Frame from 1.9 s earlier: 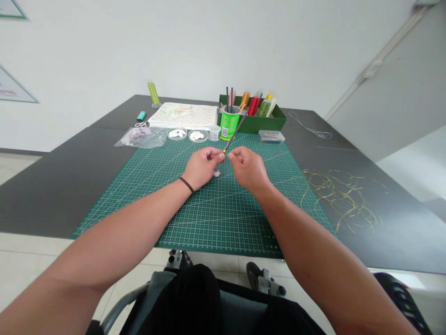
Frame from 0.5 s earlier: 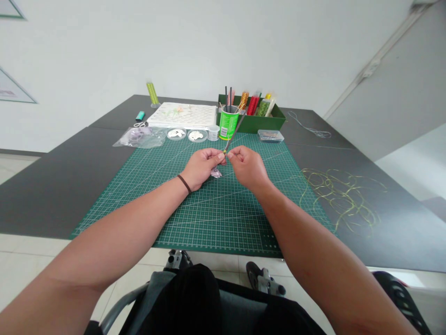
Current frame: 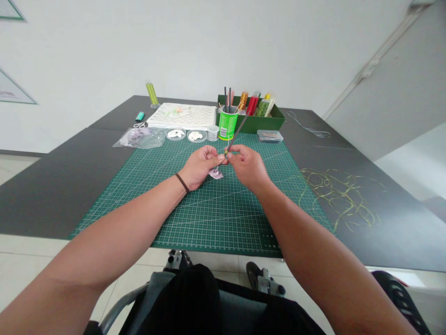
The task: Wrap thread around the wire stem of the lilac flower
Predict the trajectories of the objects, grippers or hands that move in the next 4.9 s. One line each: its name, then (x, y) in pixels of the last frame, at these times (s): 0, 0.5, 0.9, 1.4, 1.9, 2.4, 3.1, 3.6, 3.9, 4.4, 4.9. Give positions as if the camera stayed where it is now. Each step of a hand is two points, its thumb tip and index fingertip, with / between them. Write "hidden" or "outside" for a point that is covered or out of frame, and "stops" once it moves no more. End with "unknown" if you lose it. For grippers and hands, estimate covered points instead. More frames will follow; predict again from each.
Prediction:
left hand: (228, 157)/(216, 156) (227, 158)/(213, 158) (226, 156)/(210, 156) (226, 162)/(223, 160) (226, 159)/(220, 161) (226, 158)/(219, 158) (228, 157)/(221, 160) (225, 156)/(218, 158) (225, 156)/(226, 155) stops

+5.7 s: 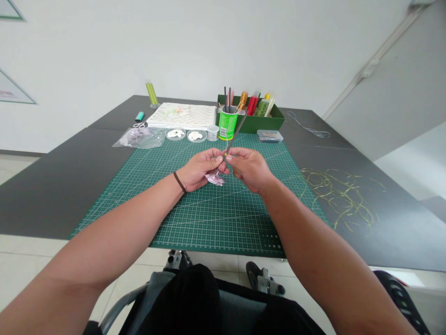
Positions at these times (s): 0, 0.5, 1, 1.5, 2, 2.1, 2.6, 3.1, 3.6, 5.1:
left hand: (226, 160)/(221, 159) (229, 161)/(223, 160) (224, 156)/(224, 159) (224, 157)/(224, 158) (225, 158)/(224, 160) (225, 158)/(224, 160) (225, 158)/(223, 160) (229, 158)/(225, 162) (230, 161)/(224, 168) (225, 161)/(225, 163)

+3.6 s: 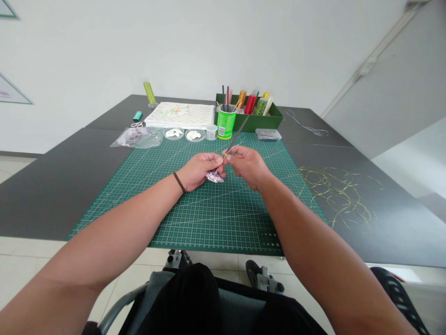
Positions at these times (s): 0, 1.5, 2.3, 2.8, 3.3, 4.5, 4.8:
left hand: (227, 160)/(222, 168) (223, 160)/(223, 162) (226, 159)/(221, 156) (223, 162)/(222, 164) (219, 157)/(219, 163) (219, 157)/(218, 161) (218, 156)/(218, 157)

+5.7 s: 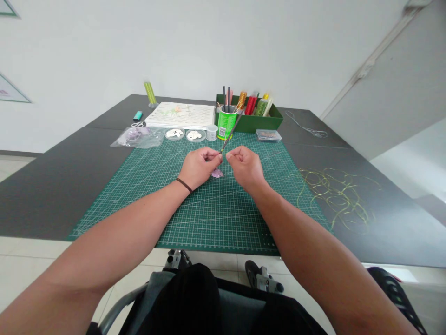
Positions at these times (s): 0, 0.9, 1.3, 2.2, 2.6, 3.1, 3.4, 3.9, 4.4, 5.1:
left hand: (221, 157)/(220, 158) (222, 158)/(223, 159) (222, 158)/(223, 160) (221, 158)/(222, 160) (221, 158)/(222, 159) (229, 159)/(224, 167) (229, 161)/(222, 167) (226, 164)/(223, 172) (224, 161)/(224, 162) (222, 157)/(222, 162)

